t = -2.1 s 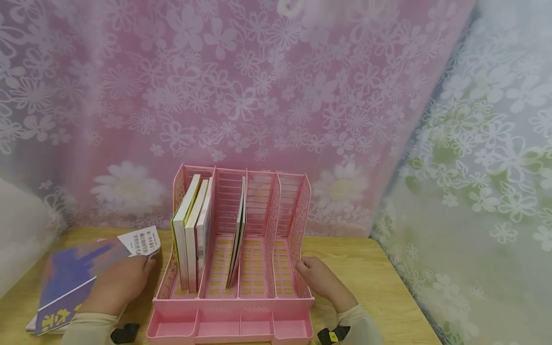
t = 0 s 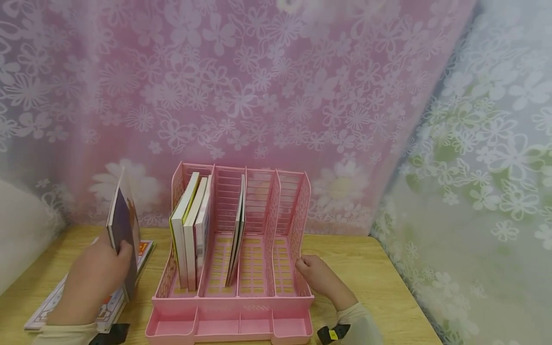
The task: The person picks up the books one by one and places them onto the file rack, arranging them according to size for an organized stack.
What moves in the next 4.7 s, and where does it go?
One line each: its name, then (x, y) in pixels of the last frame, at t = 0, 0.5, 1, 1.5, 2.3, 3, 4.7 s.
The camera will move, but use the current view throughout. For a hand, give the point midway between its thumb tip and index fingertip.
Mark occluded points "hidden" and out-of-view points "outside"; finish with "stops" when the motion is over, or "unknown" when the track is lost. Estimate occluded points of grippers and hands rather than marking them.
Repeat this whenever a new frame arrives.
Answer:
purple and white book: (123, 233) (128, 231) (130, 231) (132, 230) (136, 231) (138, 231) (86, 190)
left hand: (126, 239) (137, 245) (139, 245) (141, 243) (147, 243) (151, 240) (95, 210)

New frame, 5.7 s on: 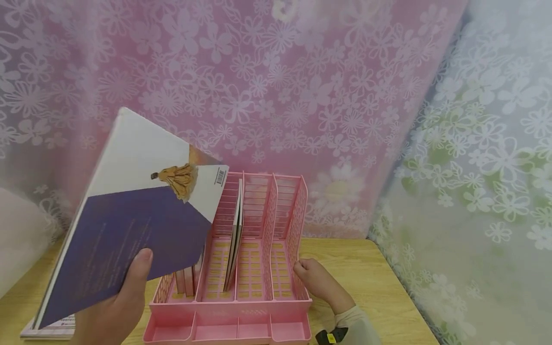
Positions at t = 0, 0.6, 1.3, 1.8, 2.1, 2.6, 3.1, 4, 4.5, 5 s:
purple and white book: (138, 211) (182, 225) (198, 231) (209, 241) (214, 245) (222, 248) (222, 251) (215, 241) (219, 239) (231, 237)
left hand: (149, 238) (190, 236) (207, 241) (215, 254) (219, 261) (224, 274) (219, 289) (219, 262) (227, 251) (238, 251)

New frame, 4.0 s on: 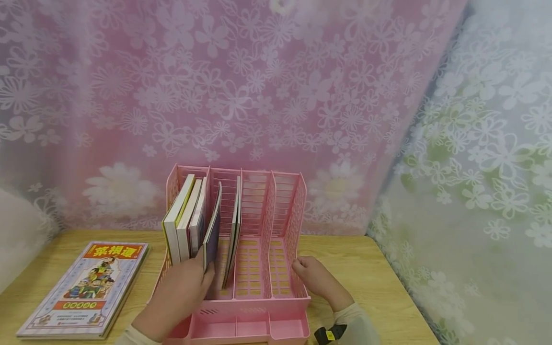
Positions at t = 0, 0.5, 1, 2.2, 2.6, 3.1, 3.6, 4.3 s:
purple and white book: (213, 240) (217, 237) (229, 235) (230, 236) (228, 237) (224, 240) stops
left hand: (217, 261) (226, 249) (237, 250) (240, 244) (232, 258) (175, 282) (173, 275) (172, 276)

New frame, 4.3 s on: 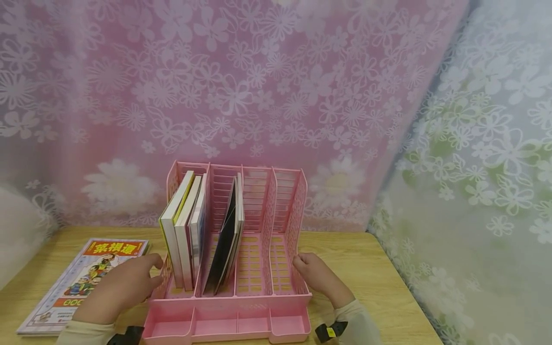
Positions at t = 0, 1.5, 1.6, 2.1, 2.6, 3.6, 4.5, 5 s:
left hand: (173, 273) (175, 274) (175, 274) (175, 274) (175, 274) (147, 262) (132, 278) (133, 266)

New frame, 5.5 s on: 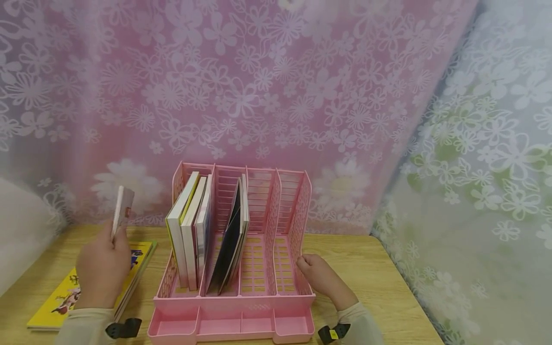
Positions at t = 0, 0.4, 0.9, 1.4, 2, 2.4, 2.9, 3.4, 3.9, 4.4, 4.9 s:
lavender cartoon book with red title: (118, 235) (127, 236) (133, 244) (138, 245) (144, 243) (148, 244) stops
left hand: (126, 224) (116, 227) (143, 232) (148, 231) (154, 236) (133, 170) (133, 170) (163, 240) stops

